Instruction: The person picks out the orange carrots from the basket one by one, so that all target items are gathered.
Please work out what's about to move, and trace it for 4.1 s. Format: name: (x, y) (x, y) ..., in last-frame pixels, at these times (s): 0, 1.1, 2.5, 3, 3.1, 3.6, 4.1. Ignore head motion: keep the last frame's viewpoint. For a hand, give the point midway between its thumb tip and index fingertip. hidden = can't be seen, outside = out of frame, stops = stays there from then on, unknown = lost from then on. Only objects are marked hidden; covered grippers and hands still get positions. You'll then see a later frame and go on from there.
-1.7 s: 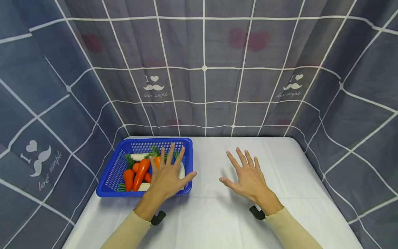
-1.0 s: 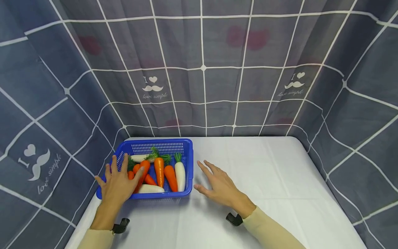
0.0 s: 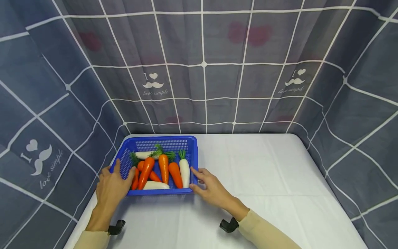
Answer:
blue plastic basket: (155, 165) (182, 165) (189, 166) stops
orange toy carrot: (146, 172) (173, 171) (177, 172) (176, 174) (176, 174) (177, 173) (178, 171)
light orange toy carrot: (164, 168) (189, 168) (188, 173) stops
orange toy carrot: (176, 174) (202, 175) (206, 177) stops
orange toy carrot: (153, 175) (179, 174) (174, 174) stops
left hand: (121, 165) (150, 170) (155, 162) stops
right hand: (188, 178) (217, 179) (189, 164) (174, 164) (172, 164) (173, 164) (174, 160)

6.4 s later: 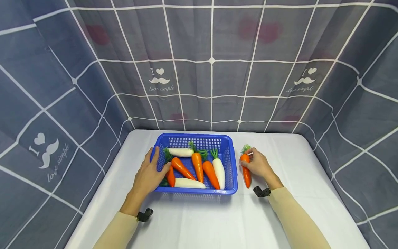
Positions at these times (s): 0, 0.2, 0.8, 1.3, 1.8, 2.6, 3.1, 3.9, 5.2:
light orange toy carrot: (198, 166) (198, 166) (198, 166) (198, 166) (198, 166) (196, 168) (195, 168) (199, 163) (226, 156)
right hand: (244, 160) (244, 159) (240, 147) (211, 149) (193, 157) (190, 163) (191, 161) (196, 151) (219, 143)

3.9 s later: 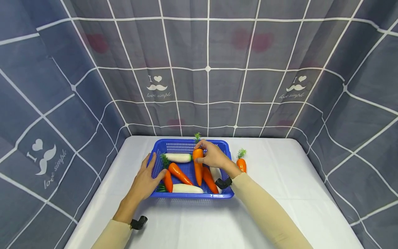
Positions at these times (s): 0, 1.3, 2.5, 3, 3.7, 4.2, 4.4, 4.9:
light orange toy carrot: (198, 166) (223, 160) (252, 171) (252, 174) (248, 175) stops
right hand: (194, 156) (216, 148) (249, 156) (250, 162) (250, 165) (252, 163) (252, 160) (241, 154)

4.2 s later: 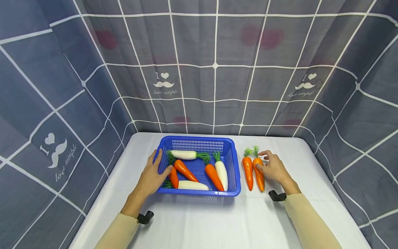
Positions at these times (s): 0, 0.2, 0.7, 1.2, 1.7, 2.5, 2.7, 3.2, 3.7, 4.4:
right hand: (258, 161) (258, 159) (247, 152) (226, 153) (208, 166) (203, 178) (202, 178) (202, 176) (203, 173) (207, 166)

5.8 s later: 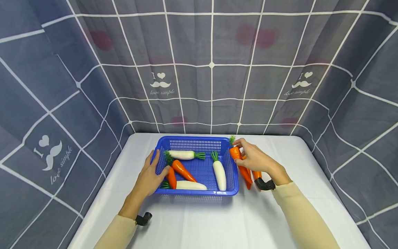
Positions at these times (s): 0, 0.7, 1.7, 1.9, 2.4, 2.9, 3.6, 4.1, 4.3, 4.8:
orange toy carrot: (241, 166) (254, 164) (268, 169) (267, 171) (268, 172) stops
right hand: (233, 154) (249, 154) (265, 157) (265, 159) (266, 161) (265, 161) (265, 157) (246, 148) (235, 146) (205, 150)

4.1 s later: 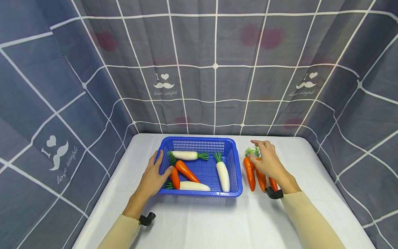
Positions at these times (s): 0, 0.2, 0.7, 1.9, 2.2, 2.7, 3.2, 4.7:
orange toy carrot: (186, 171) (186, 171) (186, 171) (186, 171) (186, 171) (186, 171) (187, 171) (201, 161)
right hand: (250, 149) (239, 147) (209, 151) (177, 168) (177, 168) (178, 170) (179, 168) (194, 156)

